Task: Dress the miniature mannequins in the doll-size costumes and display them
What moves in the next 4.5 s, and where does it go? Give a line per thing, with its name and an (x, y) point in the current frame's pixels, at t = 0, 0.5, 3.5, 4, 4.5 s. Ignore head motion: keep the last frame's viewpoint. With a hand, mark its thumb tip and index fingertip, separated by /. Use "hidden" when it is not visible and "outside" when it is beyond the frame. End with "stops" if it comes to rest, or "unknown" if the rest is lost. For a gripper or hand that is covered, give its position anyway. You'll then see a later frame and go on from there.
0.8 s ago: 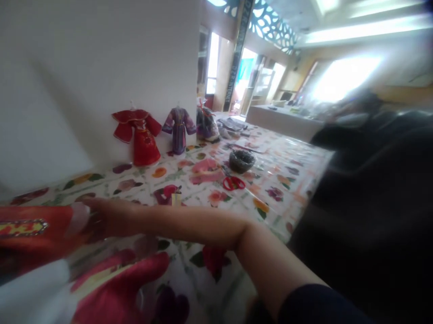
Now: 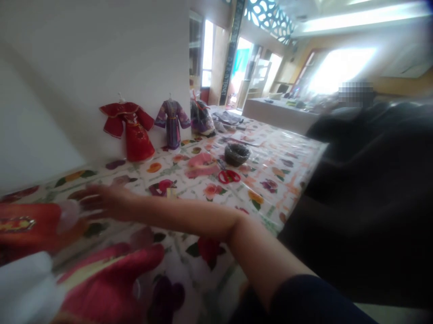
right hand: (78, 192)/(81, 205) (47, 199)/(44, 204) (182, 178)/(180, 180) (166, 188)/(160, 186) unknown

